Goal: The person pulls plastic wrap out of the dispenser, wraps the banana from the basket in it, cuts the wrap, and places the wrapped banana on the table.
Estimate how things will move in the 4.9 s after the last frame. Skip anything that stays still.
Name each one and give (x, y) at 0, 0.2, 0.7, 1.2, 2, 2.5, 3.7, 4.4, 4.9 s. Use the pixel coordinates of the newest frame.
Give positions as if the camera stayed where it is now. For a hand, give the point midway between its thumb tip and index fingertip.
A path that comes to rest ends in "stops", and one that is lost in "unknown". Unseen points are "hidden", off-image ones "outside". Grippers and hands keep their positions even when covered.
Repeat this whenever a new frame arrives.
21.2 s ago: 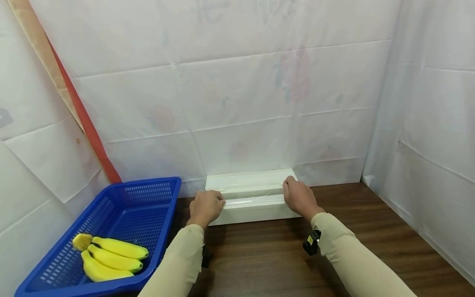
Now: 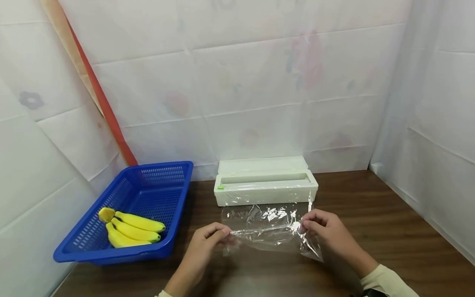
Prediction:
clear plastic wrap sheet: (268, 223) (269, 224) (270, 227) (269, 242) (270, 248) (269, 249) (269, 249) (270, 245) (271, 244)
left hand: (225, 232) (225, 240) (228, 256) (228, 283) outside outside outside (230, 282) (222, 279)
right hand: (297, 225) (301, 232) (310, 248) (303, 282) outside outside outside (314, 294) (312, 290)

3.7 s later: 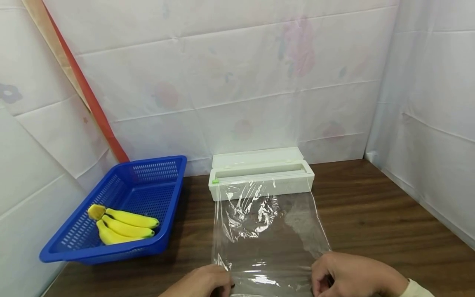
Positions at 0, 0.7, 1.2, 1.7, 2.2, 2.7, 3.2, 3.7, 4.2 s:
left hand: outside (227, 276) (220, 272) (216, 276) (226, 277) (215, 287) (224, 287) (218, 294) (223, 289)
right hand: outside (313, 284) (312, 279) (311, 278) (312, 278) (311, 277) (313, 279) (313, 281) (310, 274)

